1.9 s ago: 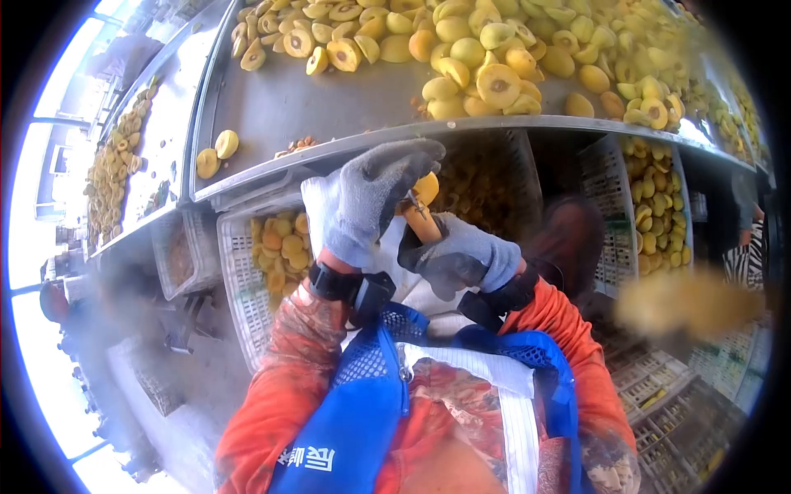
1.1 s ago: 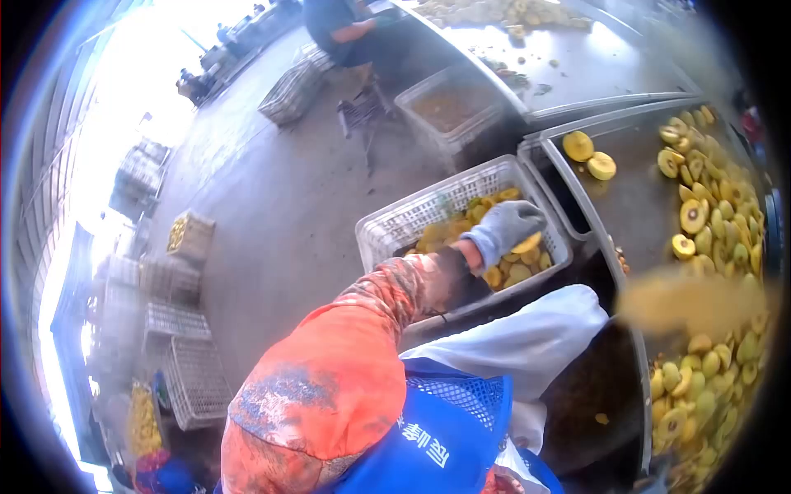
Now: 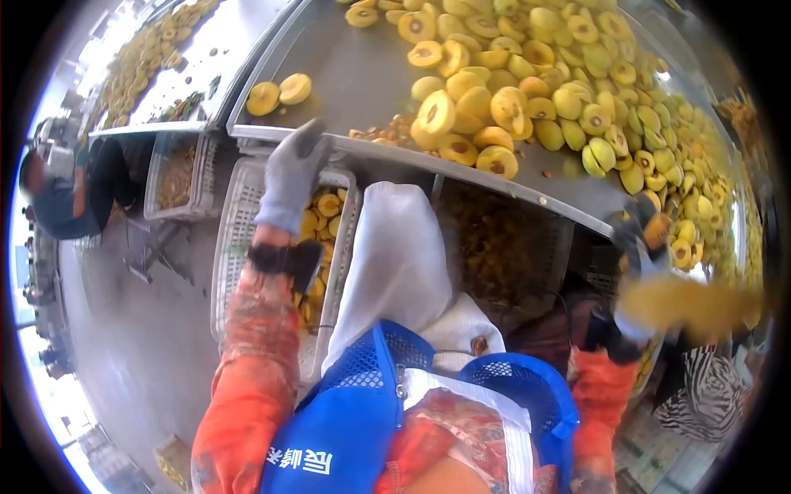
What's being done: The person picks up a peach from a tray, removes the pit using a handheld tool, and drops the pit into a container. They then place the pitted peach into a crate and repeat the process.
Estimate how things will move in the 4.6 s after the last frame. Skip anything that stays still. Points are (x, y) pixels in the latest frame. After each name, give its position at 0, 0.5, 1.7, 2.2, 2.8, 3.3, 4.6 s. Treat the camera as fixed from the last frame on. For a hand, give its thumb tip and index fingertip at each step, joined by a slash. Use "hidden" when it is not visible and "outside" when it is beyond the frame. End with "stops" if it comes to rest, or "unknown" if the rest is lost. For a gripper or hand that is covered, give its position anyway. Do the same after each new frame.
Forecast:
wooden-handled pitting tool: (656, 231) (604, 280) (523, 289) (528, 305) (532, 292) (511, 265) (501, 244)
yellow peach half: hidden (453, 131) (541, 253) (540, 264) (519, 242) hidden hidden
left hand: (325, 141)/(317, 123) (461, 120)/(451, 104) (539, 243)/(541, 215) (540, 249)/(547, 231) (518, 238)/(512, 212) (433, 136)/(454, 130) (417, 107)/(407, 81)
right hand: (635, 234)/(646, 201) (581, 287)/(586, 262) (503, 316)/(496, 308) (512, 335)/(501, 331) (518, 329)/(507, 326) (500, 286)/(510, 273) (489, 262)/(489, 252)

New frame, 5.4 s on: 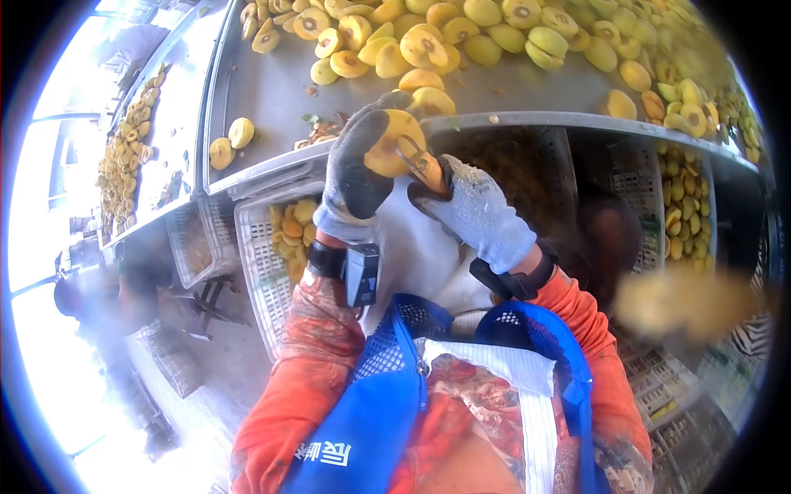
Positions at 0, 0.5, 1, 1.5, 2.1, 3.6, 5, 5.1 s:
wooden-handled pitting tool: (424, 168) (468, 214) (505, 206) (485, 189) (439, 189) (473, 176) (452, 231) (457, 237)
yellow peach half: (394, 142) (465, 171) (306, 222) hidden hidden hidden hidden hidden
yellow peach half: (350, 64) (350, 64) (350, 64) (352, 74) (412, 173) hidden hidden hidden
yellow peach half: (391, 109) (391, 109) (391, 109) (391, 109) (391, 109) (389, 110) (452, 186) (462, 193)
left hand: (386, 127)/(388, 102) (467, 151)/(466, 136) (296, 185)/(295, 175) (356, 63)/(343, 63) (409, 169)/(407, 134) (387, 116)/(376, 95) (446, 169)/(450, 156) (457, 183)/(464, 162)
right hand: (415, 193)/(431, 177) (455, 248)/(453, 245) (500, 232)/(510, 217) (479, 212)/(491, 198) (433, 208)/(450, 195) (457, 203)/(468, 188) (438, 266)/(433, 258) (448, 277)/(441, 270)

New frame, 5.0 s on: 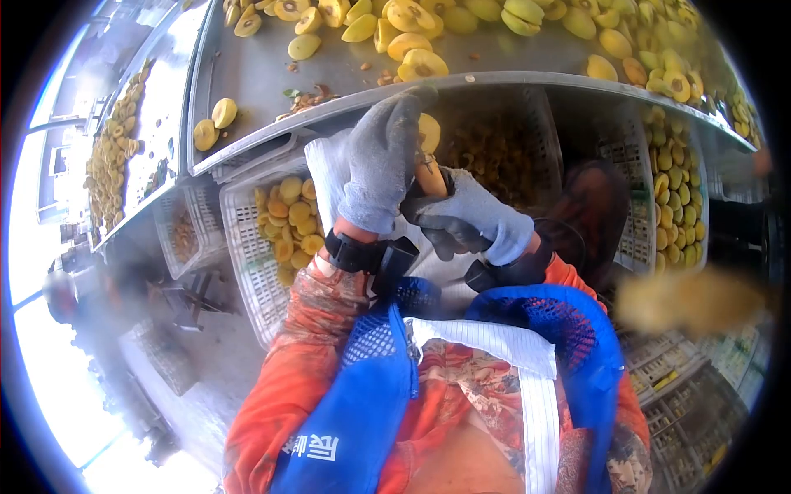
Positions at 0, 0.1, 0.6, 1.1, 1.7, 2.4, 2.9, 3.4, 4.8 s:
wooden-handled pitting tool: (429, 175) (433, 181) (490, 172) (491, 160) (460, 117) (450, 157) (445, 164) (453, 174) (491, 167)
yellow peach half: (426, 132) (437, 140) (293, 185) hidden hidden hidden hidden hidden hidden
yellow peach half: (424, 65) (424, 65) (424, 65) (467, 57) (443, 87) (450, 114) (453, 126) (455, 133) hidden
left hand: (417, 110)/(423, 101) (430, 124)/(436, 106) (283, 130)/(267, 120) (473, 71)/(452, 46) (420, 79)/(437, 51) (435, 86)/(436, 80) (452, 108)/(441, 82) (443, 109)/(436, 88) (256, 126)/(254, 115)
right hand: (416, 211)/(411, 206) (426, 222)/(419, 217) (490, 188)/(504, 176) (488, 178)/(499, 169) (444, 138)/(467, 115) (431, 189)/(433, 171) (432, 185)/(431, 169) (434, 214)/(435, 210) (487, 196)/(493, 184)

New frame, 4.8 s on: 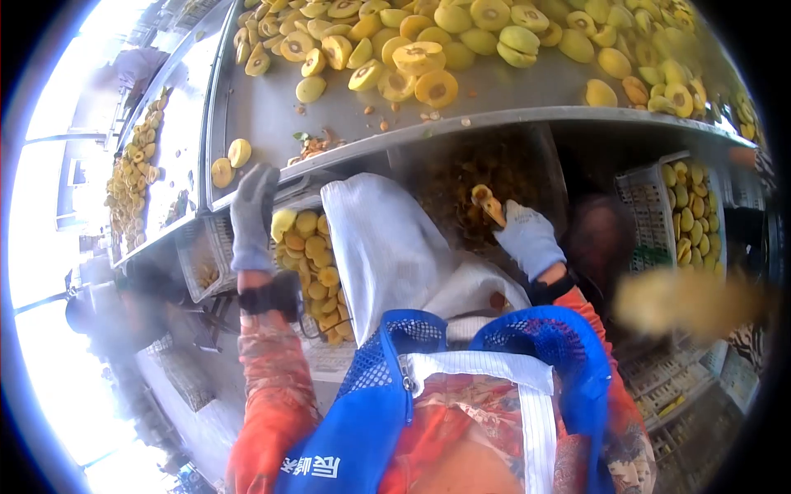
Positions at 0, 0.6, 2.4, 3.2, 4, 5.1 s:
wooden-handled pitting tool: (491, 207) (482, 198) (485, 216) (455, 190) (441, 211) (479, 213)
yellow peach half: (366, 77) (379, 86) (290, 213) hidden hidden hidden
yellow peach half: (397, 84) (397, 84) (397, 84) (395, 128) (425, 185) (296, 202)
left hand: (267, 175)/(265, 163) (384, 83)/(367, 76) (292, 177)/(286, 158) (375, 121)/(380, 103) (407, 155)/(426, 144) (291, 174)/(288, 157)
right hand: (487, 237)/(493, 224) (475, 219)/(489, 204) (482, 248)/(488, 237) (452, 208)/(470, 194) (424, 235)/(430, 217) (478, 251)/(477, 243)

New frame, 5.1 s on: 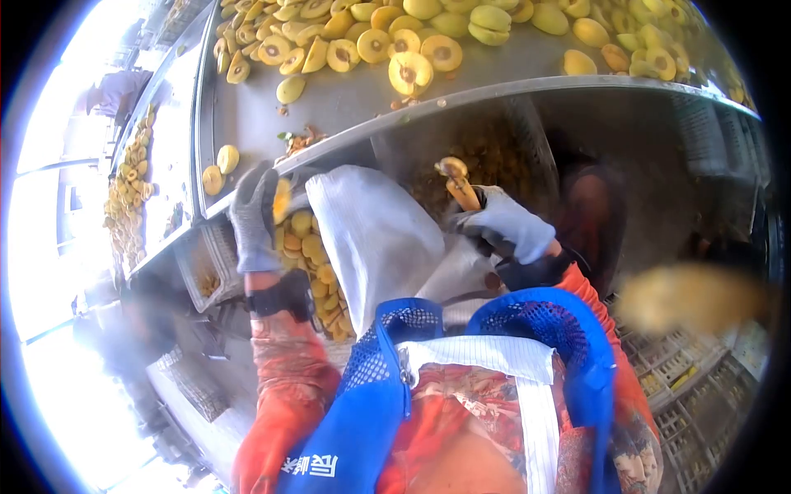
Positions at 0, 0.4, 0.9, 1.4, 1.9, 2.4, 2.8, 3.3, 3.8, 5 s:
wooden-handled pitting tool: (461, 190) (491, 172) (459, 100) (446, 168) (448, 175) (438, 208) (437, 227) (470, 224) (471, 190) (408, 195)
large yellow peach half: (410, 73) (436, 61) (391, 109) (391, 158) (423, 162) (426, 190) (413, 203) (323, 215) hidden hidden
small greenish peach half: (290, 89) (290, 89) (290, 89) (290, 89) (290, 89) (290, 89) (290, 89) (290, 89) (288, 80) (382, 154)
left hand: (274, 171)/(270, 156) (432, 84)/(416, 51) (390, 104)/(388, 72) (384, 123)/(410, 107) (407, 135)/(403, 105) (424, 155)/(414, 131) (425, 172)/(426, 146) (317, 177)/(336, 152) (292, 85)/(274, 78) (351, 140)/(371, 123)
right hand: (463, 228)/(462, 221) (488, 187)/(495, 180) (427, 123)/(431, 106) (427, 197)/(437, 163) (421, 197)/(439, 170) (420, 234)/(422, 220) (419, 265)/(420, 255) (462, 273)/(447, 259) (464, 209)/(476, 185) (389, 219)/(391, 194)

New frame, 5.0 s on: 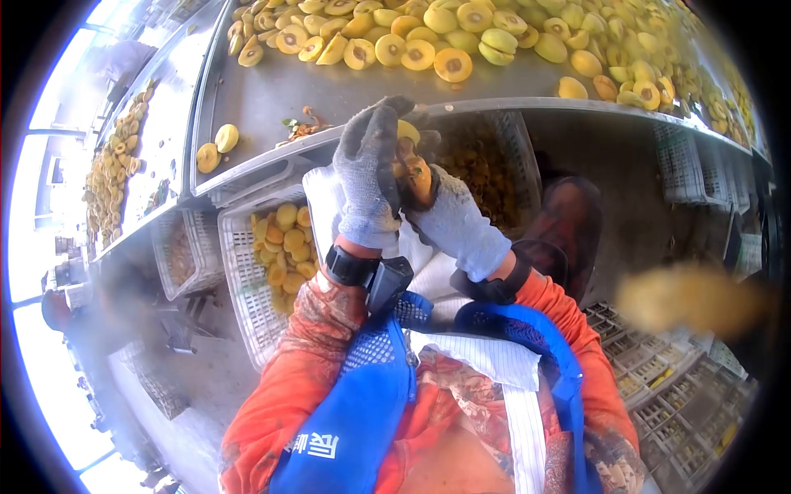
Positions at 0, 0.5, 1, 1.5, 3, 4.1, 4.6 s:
wooden-handled pitting tool: (418, 179) (432, 200) (475, 197) (487, 184) (447, 167) (445, 200) (475, 189)
small greenish peach half: (407, 133) (438, 160) (299, 212) hidden hidden hidden hidden
yellow peach half: (452, 65) (452, 65) (452, 65) (462, 82) (444, 134) (443, 162) hidden
left hand: (385, 114)/(400, 106) (432, 137)/(440, 127) (296, 177)/(291, 164) (456, 76)/(465, 55) (422, 110)/(425, 92) (438, 153)/(442, 130) (376, 76)/(356, 62)
right hand: (398, 199)/(401, 178) (426, 241)/(419, 234) (472, 224)/(474, 214) (487, 196)/(494, 191) (428, 179)/(440, 168) (443, 242)/(438, 239) (475, 205)/(483, 196)

